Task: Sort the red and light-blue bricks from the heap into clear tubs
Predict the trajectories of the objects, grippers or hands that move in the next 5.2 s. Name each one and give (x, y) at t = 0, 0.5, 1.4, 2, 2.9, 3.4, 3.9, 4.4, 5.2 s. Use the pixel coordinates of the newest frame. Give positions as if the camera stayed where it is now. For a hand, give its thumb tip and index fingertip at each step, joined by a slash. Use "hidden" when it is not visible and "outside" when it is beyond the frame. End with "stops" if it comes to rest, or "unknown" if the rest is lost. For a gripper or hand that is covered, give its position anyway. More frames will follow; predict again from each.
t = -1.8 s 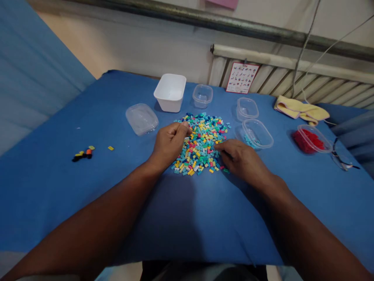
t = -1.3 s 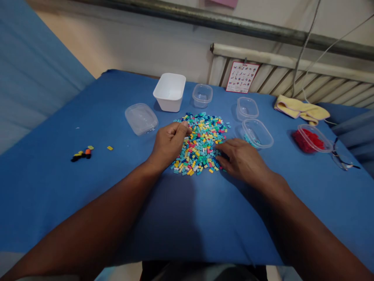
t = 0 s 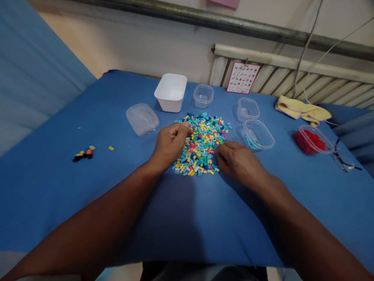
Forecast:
light-blue brick: hidden hidden (224, 147) (267, 132) hidden hidden hidden hidden hidden
light-blue brick: hidden hidden hidden hidden hidden hidden (211, 154) (258, 132) hidden
right hand: (220, 157)/(217, 158) (225, 157)/(218, 154) (230, 151)/(225, 148) (270, 135)/(267, 129) (216, 158)/(211, 157) (215, 158)/(210, 156) (219, 157)/(213, 157) (259, 135)/(257, 133) (217, 176)/(211, 176)

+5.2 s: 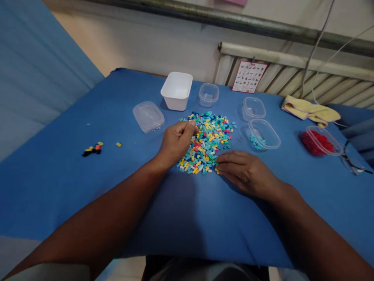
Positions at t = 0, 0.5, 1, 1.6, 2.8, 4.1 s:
right hand: (221, 174)/(215, 174) (221, 174)/(212, 169) (225, 169)/(219, 165) (227, 158)/(219, 154) (230, 152)/(223, 149) (224, 160)/(218, 158)

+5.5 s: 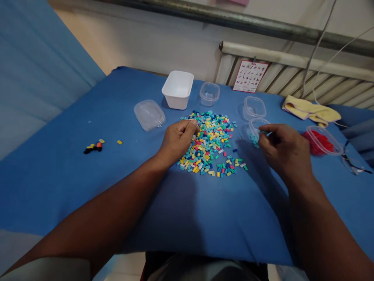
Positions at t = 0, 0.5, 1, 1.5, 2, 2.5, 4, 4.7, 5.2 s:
left hand: (197, 122)/(199, 133) (197, 121)/(199, 133) (197, 121)/(199, 133) (197, 121)/(199, 133) (197, 121)/(200, 133) (197, 122)/(200, 133) (190, 116)/(194, 126) (192, 118)/(196, 128) (193, 119)/(196, 129)
right hand: (261, 137)/(257, 130) (266, 136)/(263, 127) (235, 154)/(229, 153) (233, 160)/(226, 157) (215, 167)/(208, 167) (211, 169)/(205, 167) (222, 163)/(216, 160) (206, 174)/(201, 174) (204, 178)/(204, 182)

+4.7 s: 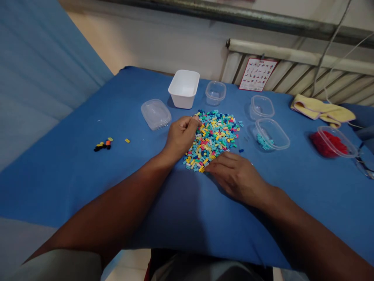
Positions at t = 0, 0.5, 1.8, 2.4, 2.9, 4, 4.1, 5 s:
right hand: (212, 173)/(206, 173) (209, 177)/(210, 181) (242, 152)/(236, 145) (234, 154)/(226, 149) (223, 172)/(217, 163) (233, 174)/(235, 175) (233, 172)/(235, 173) (251, 148)/(250, 145)

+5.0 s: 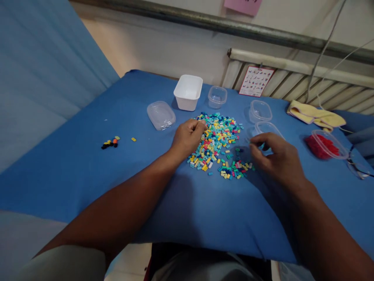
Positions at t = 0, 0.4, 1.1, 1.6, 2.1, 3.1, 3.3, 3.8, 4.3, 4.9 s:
light-blue brick: (250, 142) (276, 134) hidden hidden hidden hidden hidden hidden hidden hidden
right hand: (251, 147)/(250, 145) (279, 136)/(277, 133) (234, 131)/(231, 129) (234, 138)/(226, 133) (232, 141)/(227, 138) (247, 131)/(244, 133) (273, 126)/(268, 123) (237, 141)/(232, 140) (230, 139)/(228, 139) (228, 139)/(225, 140)

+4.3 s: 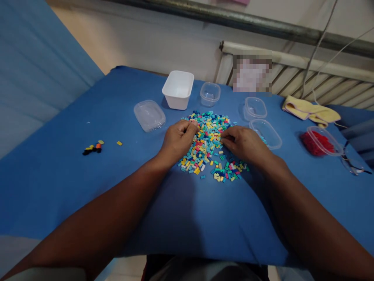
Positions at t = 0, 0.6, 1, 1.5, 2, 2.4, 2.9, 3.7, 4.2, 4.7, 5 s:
yellow brick: hidden hidden hidden hidden (257, 133) hidden hidden hidden hidden (247, 129) (227, 143)
right hand: (225, 140)/(223, 140) (222, 139)/(220, 140) (224, 139)/(223, 144) (243, 130)/(239, 131) (262, 126)/(259, 126) (230, 139)/(219, 136) (230, 139)/(222, 140) (257, 130)/(255, 133) (256, 132)/(255, 136) (252, 131)/(245, 135) (234, 142)/(226, 146)

